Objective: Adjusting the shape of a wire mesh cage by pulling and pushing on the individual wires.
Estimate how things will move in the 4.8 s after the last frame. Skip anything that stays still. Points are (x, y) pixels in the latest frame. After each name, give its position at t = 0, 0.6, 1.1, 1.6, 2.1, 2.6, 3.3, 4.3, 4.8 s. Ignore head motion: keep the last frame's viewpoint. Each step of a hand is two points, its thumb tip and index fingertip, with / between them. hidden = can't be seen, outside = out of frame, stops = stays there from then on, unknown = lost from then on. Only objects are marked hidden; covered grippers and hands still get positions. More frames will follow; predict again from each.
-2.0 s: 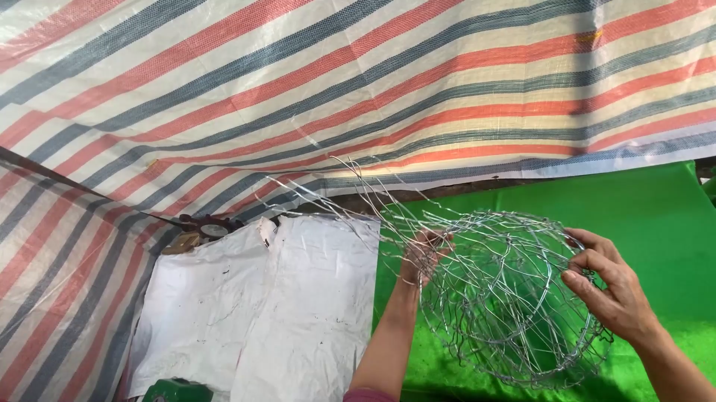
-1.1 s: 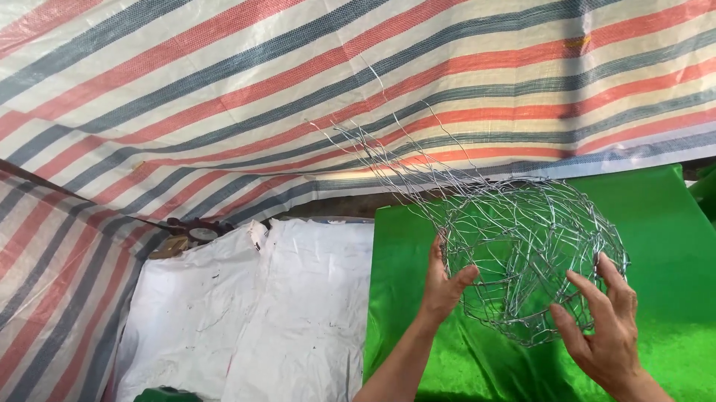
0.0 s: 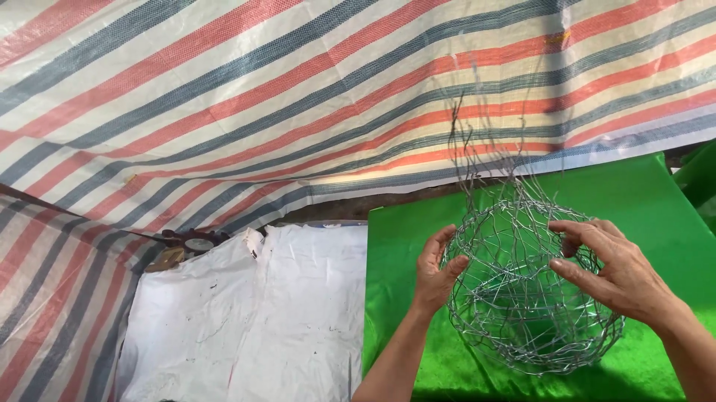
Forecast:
wire mesh cage: (530, 281) (525, 280) (525, 281) (523, 281) (521, 284) stops
left hand: (466, 257)/(453, 227) (517, 256)/(520, 242) (524, 254)/(515, 240) (503, 253)/(513, 241) (514, 255)/(505, 247) (516, 263)/(507, 261) (508, 262)/(502, 261) (511, 259)/(504, 258) (520, 264)/(507, 266)
right hand: (557, 266)/(549, 225) (541, 265)/(544, 233) (540, 276)/(545, 240) (539, 276)/(546, 246) (538, 276)/(553, 246) (529, 275)/(536, 254) (528, 277)/(545, 249) (534, 269)/(541, 275) (525, 275)/(534, 280)

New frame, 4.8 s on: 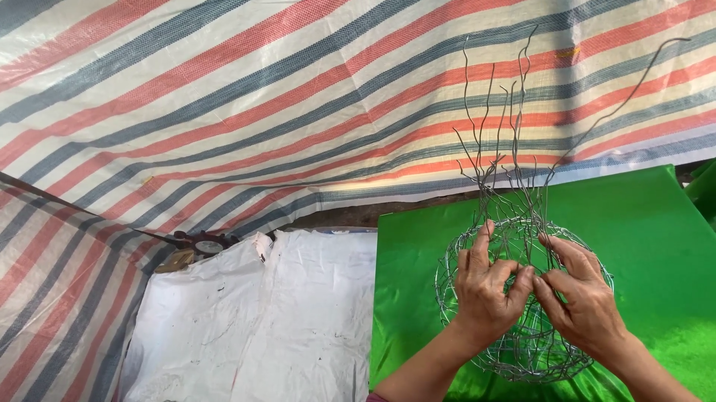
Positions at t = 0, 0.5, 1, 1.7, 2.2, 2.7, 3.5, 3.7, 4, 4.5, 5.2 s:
wire mesh cage: (524, 290) (523, 291) (519, 294) (510, 303) (489, 291) (537, 290) (540, 274) (535, 278) (534, 276) (537, 280) (540, 259)
green satin cloth: (548, 293) (548, 293) (548, 293) (548, 293) (548, 293) (559, 294) (554, 290) (549, 293) (547, 292) (550, 286) (520, 279)
left hand: (529, 269)/(515, 271) (540, 280)/(518, 263) (507, 294)/(488, 274) (504, 254)/(490, 224) (436, 232)/(438, 234) (485, 224)/(489, 228) (476, 219)/(483, 226) (475, 220)/(481, 225) (478, 217)/(483, 222) (485, 219)/(488, 225) (541, 203)/(540, 188)
right hand: (534, 282)/(542, 287) (546, 279)/(548, 288) (544, 294)/(569, 238) (530, 326)/(530, 267) (586, 275)/(598, 245) (625, 243)/(643, 223) (664, 226)/(689, 212) (684, 225)/(683, 245) (689, 218)/(694, 232) (672, 219)/(695, 197) (563, 267)/(564, 195)

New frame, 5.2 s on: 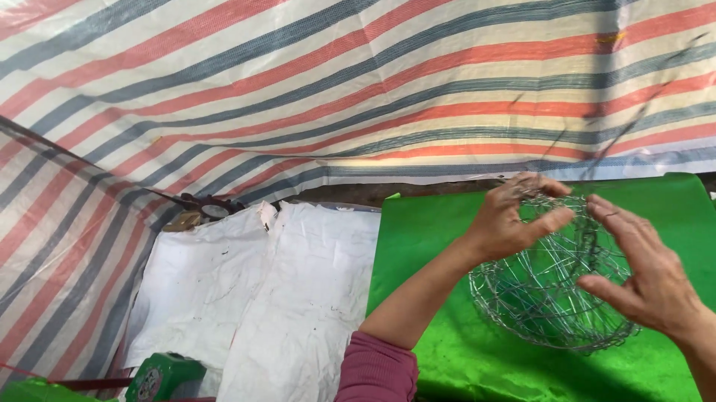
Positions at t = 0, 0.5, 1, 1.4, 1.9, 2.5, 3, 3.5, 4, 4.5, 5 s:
wire mesh cage: (554, 274) (559, 269) (549, 267) (555, 265) (563, 266) (557, 255) (529, 260) (532, 258) (542, 253) (546, 254) (535, 252)
left hand: (565, 216)/(567, 197) (404, 243)/(380, 225) (399, 278)/(377, 261) (473, 303)/(450, 263) (471, 278)/(465, 266) (461, 269)/(449, 245) (436, 258)/(440, 242) (450, 264)/(441, 243) (462, 271)/(448, 243) (489, 290)/(451, 239) (494, 290)/(459, 245)
right hand: (578, 283)/(591, 205) (577, 255)/(583, 252) (570, 253)/(591, 204) (572, 258)/(592, 223) (670, 242)/(685, 211) (671, 265)/(660, 232) (619, 263)/(617, 235) (620, 255)/(621, 232) (629, 248)/(614, 241) (635, 254)/(620, 247) (624, 250)/(612, 243)

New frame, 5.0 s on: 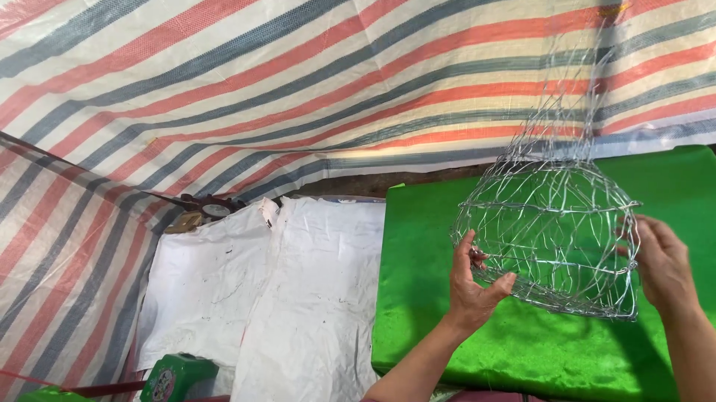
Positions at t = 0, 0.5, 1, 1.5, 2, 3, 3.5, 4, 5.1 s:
wire mesh cage: (548, 234) (557, 238) (575, 243) (521, 224) (539, 220) (575, 233) (588, 245) (546, 229) (557, 240)
left hand: (509, 275)/(470, 232) (526, 287)/(485, 242) (554, 313)/(527, 271) (556, 303)/(528, 277) (576, 315)/(557, 285) (478, 263)/(468, 229) (508, 273)/(502, 249) (518, 288)/(499, 261) (556, 321)/(527, 286)
right hand: (639, 228)/(625, 221) (573, 279)/(582, 252) (599, 279)/(609, 261) (588, 269)/(606, 237) (540, 262)/(547, 248) (603, 294)/(612, 263) (628, 286)/(636, 269) (609, 266)/(618, 260) (546, 273)/(554, 255)

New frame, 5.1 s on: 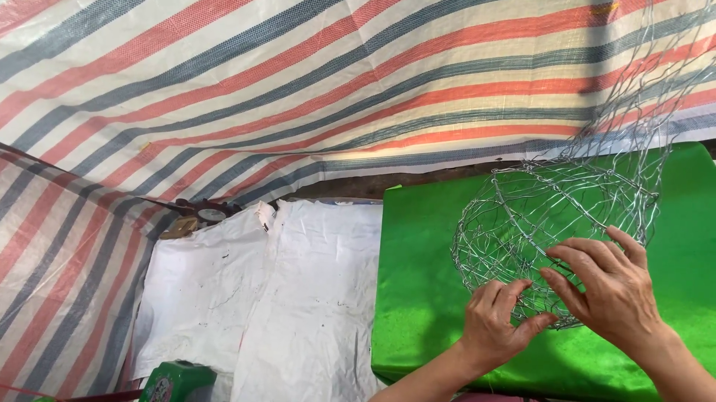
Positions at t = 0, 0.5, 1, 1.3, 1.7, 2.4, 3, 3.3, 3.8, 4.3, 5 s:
wire mesh cage: (554, 237) (565, 237) (566, 241) (561, 243) (558, 247) (562, 253) (566, 262) (581, 270) (589, 272) (590, 274) (559, 277)
left hand: (554, 319)/(525, 284) (514, 273)/(504, 257) (528, 265)/(524, 252) (523, 267)/(523, 248) (536, 272)/(524, 260) (509, 262)/(492, 232) (515, 275)/(511, 261) (541, 288)/(528, 285) (558, 299)/(546, 289) (563, 306)/(553, 296) (520, 315)/(527, 300)
right hand: (543, 271)/(551, 252) (572, 272)/(576, 257) (574, 281)/(576, 267) (569, 285)/(573, 275) (565, 293)/(569, 280) (560, 291)/(553, 266) (609, 300)/(625, 270) (651, 290)/(665, 249) (664, 289)/(670, 243) (667, 293)/(670, 248) (638, 281)/(641, 230)

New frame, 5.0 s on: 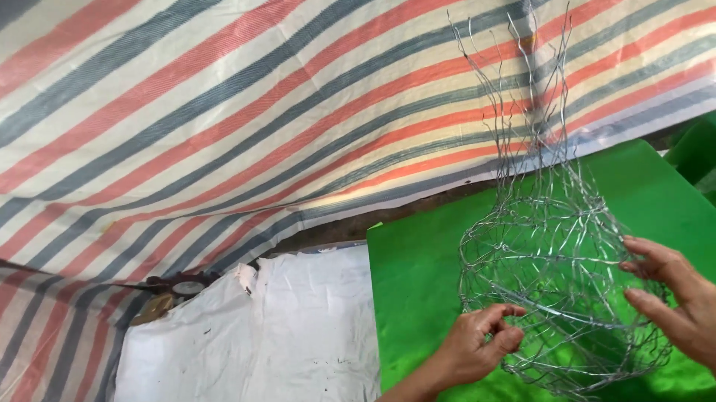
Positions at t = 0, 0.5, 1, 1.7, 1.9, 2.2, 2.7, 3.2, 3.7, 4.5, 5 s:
wire mesh cage: (554, 290) (546, 291) (538, 287) (530, 283) (535, 282) (548, 273) (527, 271) (521, 266) (500, 272) (496, 273) (496, 283)
left hand: (519, 330)/(524, 315) (499, 326)/(511, 312) (490, 321)/(496, 307) (457, 295)/(468, 300) (449, 286)/(461, 297) (430, 271)/(453, 283) (420, 262)/(421, 254) (491, 298)/(444, 246) (455, 290)/(422, 252) (459, 296)/(419, 251) (448, 272)/(414, 239)
right hand: (631, 292)/(628, 241) (621, 290)/(630, 240) (614, 303)/(619, 256) (622, 281)/(612, 253) (622, 292)/(620, 253) (602, 308)/(608, 267) (539, 333)/(548, 284) (527, 334)/(529, 288) (532, 301)/(535, 245) (522, 313)/(530, 285) (526, 317)/(526, 304)

